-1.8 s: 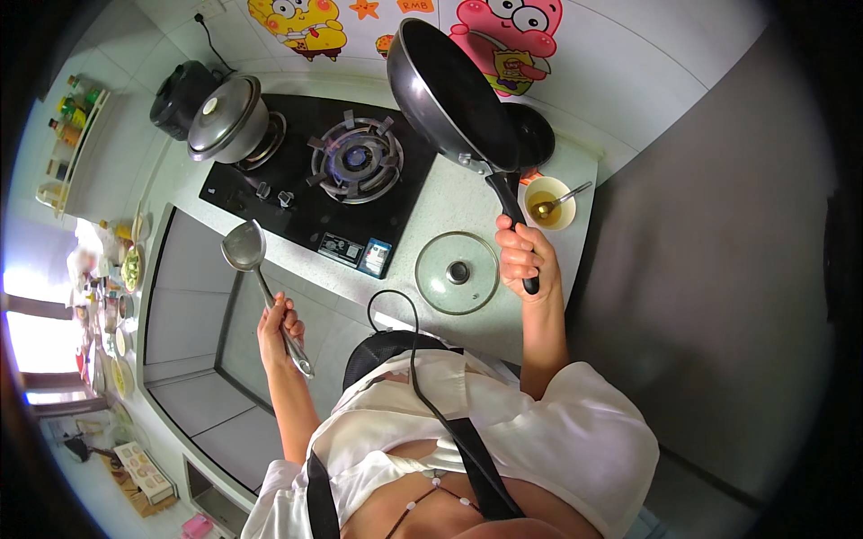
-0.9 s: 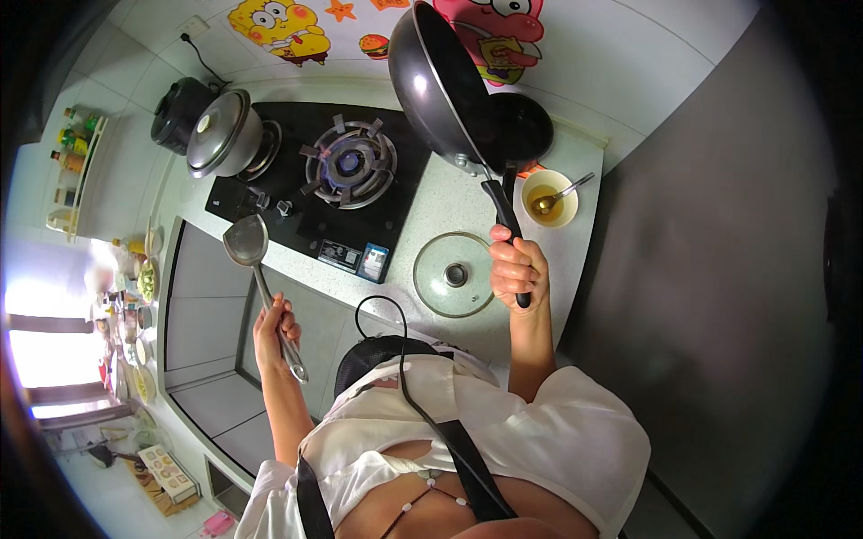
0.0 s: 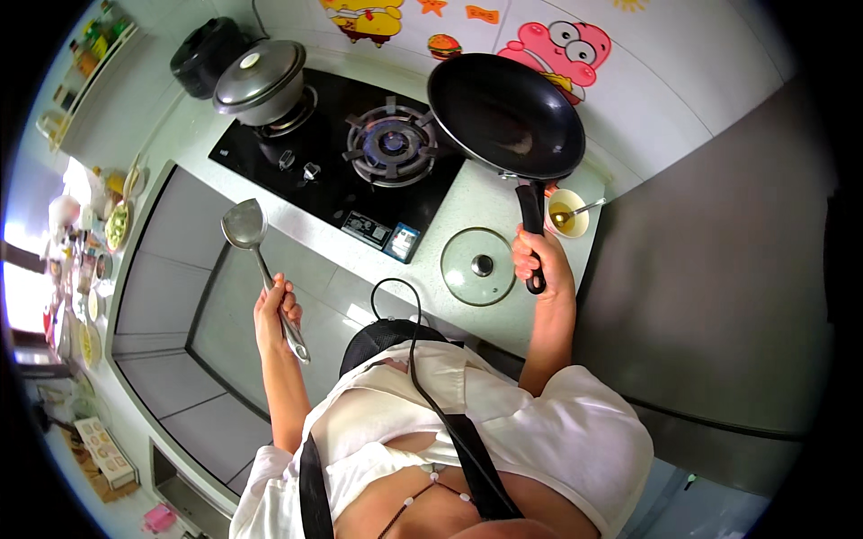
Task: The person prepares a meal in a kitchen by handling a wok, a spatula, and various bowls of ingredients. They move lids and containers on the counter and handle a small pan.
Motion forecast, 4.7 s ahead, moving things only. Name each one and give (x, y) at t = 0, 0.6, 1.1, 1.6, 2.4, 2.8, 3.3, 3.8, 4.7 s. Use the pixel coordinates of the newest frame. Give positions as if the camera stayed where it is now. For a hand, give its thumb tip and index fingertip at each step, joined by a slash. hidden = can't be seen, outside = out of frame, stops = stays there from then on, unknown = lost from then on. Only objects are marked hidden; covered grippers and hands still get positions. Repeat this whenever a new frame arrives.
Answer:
black wok: (506, 117) (424, 111) (391, 125) stops
metal spatula: (262, 267) (225, 296) (214, 308) (225, 296) (248, 271) (263, 251) (258, 263) (295, 241) (302, 255)
glass lid: (479, 265) (479, 265) (479, 265) (479, 265) (480, 267) (476, 270) (534, 181) (541, 157) (534, 150)
left hand: (278, 281)/(281, 276) (242, 309)/(245, 305) (232, 323)/(234, 318) (240, 313)/(244, 308) (261, 290)/(266, 287) (271, 272)/(278, 266) (269, 280)/(274, 275) (304, 278)/(308, 269) (322, 292)/(324, 279)
right hand: (524, 235)/(521, 234) (442, 227)/(446, 230) (397, 231)/(401, 232) (373, 229)/(376, 230) (475, 266)/(480, 248) (480, 269)/(480, 260) (538, 179)/(544, 167) (542, 148)/(550, 142) (499, 196)/(498, 192)

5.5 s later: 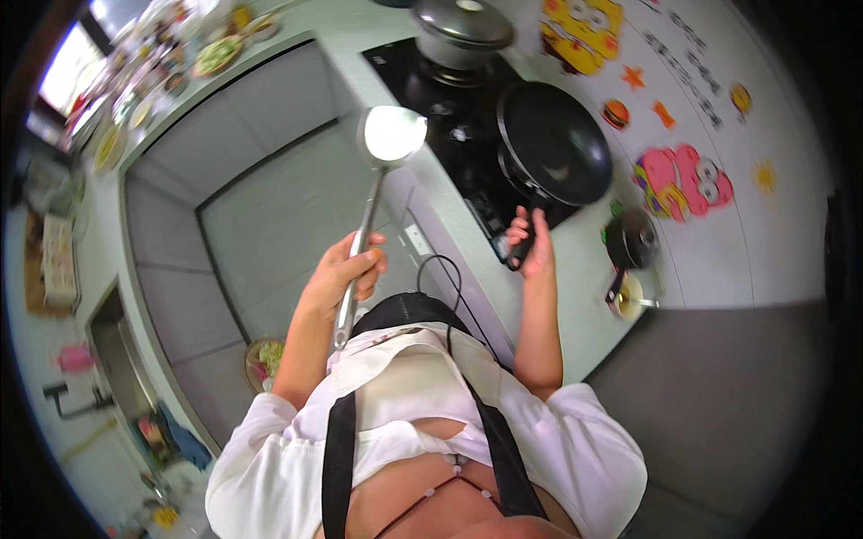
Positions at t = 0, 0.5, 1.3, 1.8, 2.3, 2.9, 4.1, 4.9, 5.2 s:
metal spatula: (371, 209) (417, 194) (447, 190) (286, 156) (156, 224) (150, 152) (177, 68) (183, 58) (199, 48)
white bowl of chopped garlic: (140, 115) (140, 115) (140, 115) (140, 115) (140, 115) (140, 115) (140, 115) (140, 107) (143, 76)
left hand: (377, 254)/(382, 241) (410, 241)/(416, 231) (454, 235)/(455, 227) (297, 183)/(310, 186) (185, 203)/(187, 199) (170, 134)/(184, 132) (147, 131)/(150, 137) (145, 131)/(151, 128) (147, 100)/(151, 97)
right hand: (541, 210)/(524, 210) (533, 220)/(532, 230) (595, 231)/(587, 244) (394, 197)/(396, 202) (238, 185)/(240, 175) (202, 135)/(205, 124) (187, 80)/(194, 81) (182, 85)/(191, 84) (197, 86)/(208, 86)

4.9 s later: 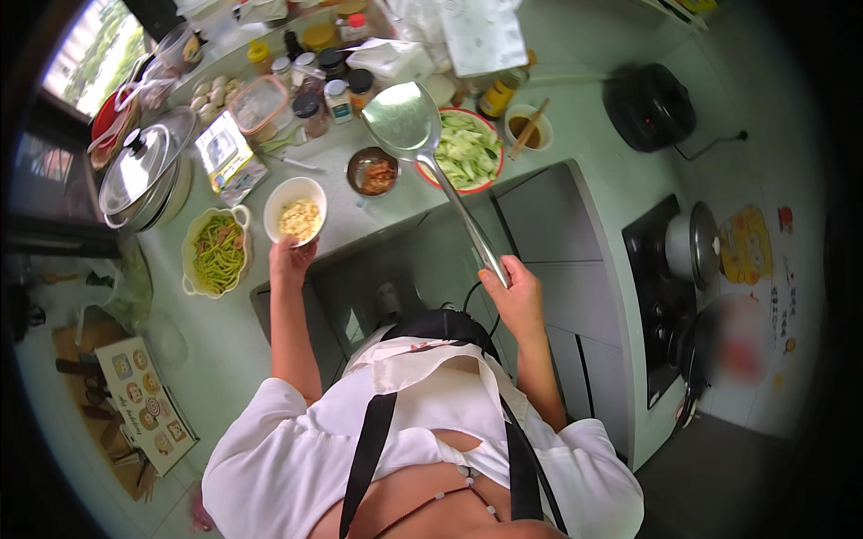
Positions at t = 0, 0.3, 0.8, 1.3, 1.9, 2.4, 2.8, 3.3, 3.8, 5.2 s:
metal spatula: (438, 175) (514, 206) (646, 336) (675, 404) (699, 431) (696, 428) (681, 424) (682, 426) (700, 406) (627, 405)
white bowl of chopped garlic: (295, 212) (359, 200) (625, 321) (679, 376) (709, 417) (691, 454) (661, 431) (662, 416) (667, 421) (667, 421)
left hand: (295, 239)/(296, 226) (339, 224)/(331, 204) (587, 310)/(584, 286) (658, 364)/(656, 347) (693, 409)/(691, 394) (675, 445)/(673, 430) (643, 421)/(639, 411) (643, 405)/(637, 398) (637, 427)/(636, 424) (628, 407)/(628, 403)
right hand: (484, 272)/(496, 272) (540, 310)/(549, 310) (623, 402)/(623, 405) (640, 447)/(640, 449) (668, 462)/(668, 463) (670, 460)/(670, 458) (659, 457)/(659, 455) (660, 457)/(659, 456) (676, 445)/(675, 440) (674, 402)/(667, 401)

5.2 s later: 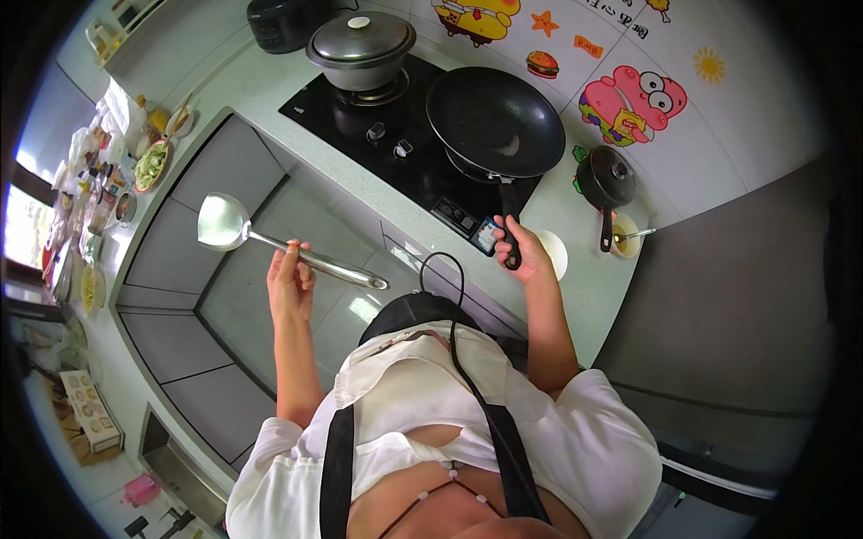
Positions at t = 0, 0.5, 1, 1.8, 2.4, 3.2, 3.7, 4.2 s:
metal spatula: (276, 244) (290, 246) (286, 247) (293, 239) (307, 224) (304, 241) (364, 219) (455, 232)
left hand: (290, 247)/(295, 244) (303, 252)/(308, 250) (299, 252)/(304, 250) (304, 241)/(309, 240) (317, 229)/(324, 229) (315, 245)/(323, 244) (403, 248)/(405, 238) (501, 304)/(500, 290)
right hand: (510, 216)/(500, 223) (511, 242)/(519, 243) (517, 209)/(522, 212) (499, 233)/(502, 233) (499, 224)/(495, 223) (559, 231)/(561, 224) (472, 285)/(481, 261) (499, 334)/(507, 313)

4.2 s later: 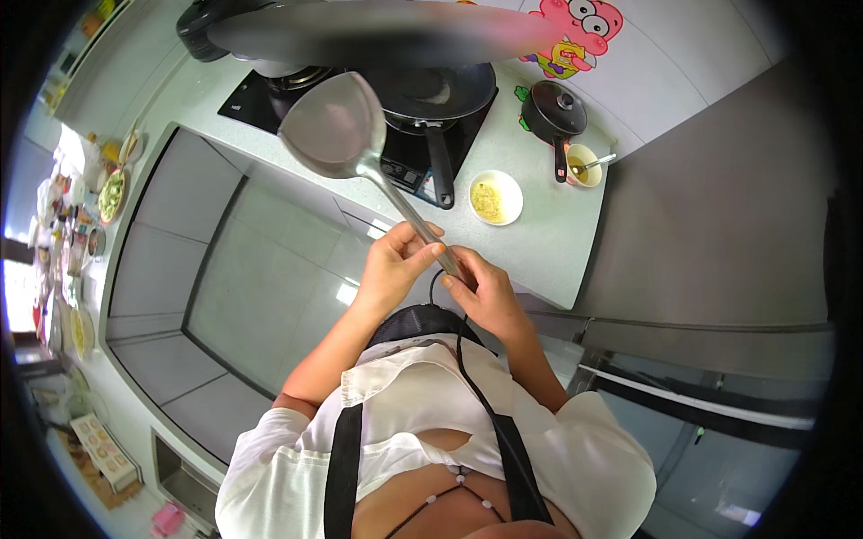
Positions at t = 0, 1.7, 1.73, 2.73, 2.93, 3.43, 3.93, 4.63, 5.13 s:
metal spatula: (380, 182) (512, 213) (508, 210) hidden hidden hidden hidden hidden hidden
left hand: (441, 246)/(439, 232) (379, 301)/(383, 294) (375, 301)/(380, 294) (182, 368)/(185, 359) (167, 348)/(171, 340) (118, 303)/(122, 299) (105, 272)/(106, 274) (113, 259)/(119, 257) (100, 266)/(105, 263)
right hand: (449, 279)/(454, 256) (540, 257)/(548, 247) (540, 256)/(548, 246) (193, 211)/(188, 207) (178, 197)/(176, 196) (125, 192)/(127, 194) (117, 193)/(119, 193) (99, 207)/(101, 206) (103, 198)/(105, 198)

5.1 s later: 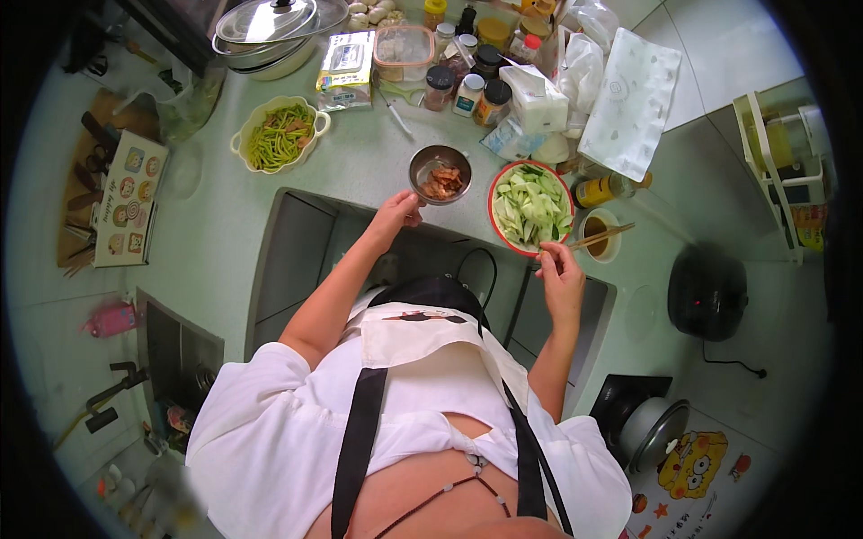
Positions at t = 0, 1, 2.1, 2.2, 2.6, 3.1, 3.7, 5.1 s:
small steel bowl of meat: (440, 174) (463, 179) (434, 143) (437, 137) (437, 139) (443, 140) (433, 158) (412, 157)
left hand: (414, 194)/(421, 204) (438, 205)/(447, 211) (405, 164)/(414, 174) (406, 162)/(417, 168) (405, 163)/(414, 167) (407, 166)/(417, 174) (403, 177)/(412, 187) (366, 181)/(365, 168)
right hand: (545, 253)/(543, 246) (556, 273)/(554, 264) (522, 238)/(522, 231) (521, 236)/(521, 229) (514, 232)/(514, 225) (517, 233)/(517, 226) (513, 239)/(513, 231) (487, 117)/(515, 112)

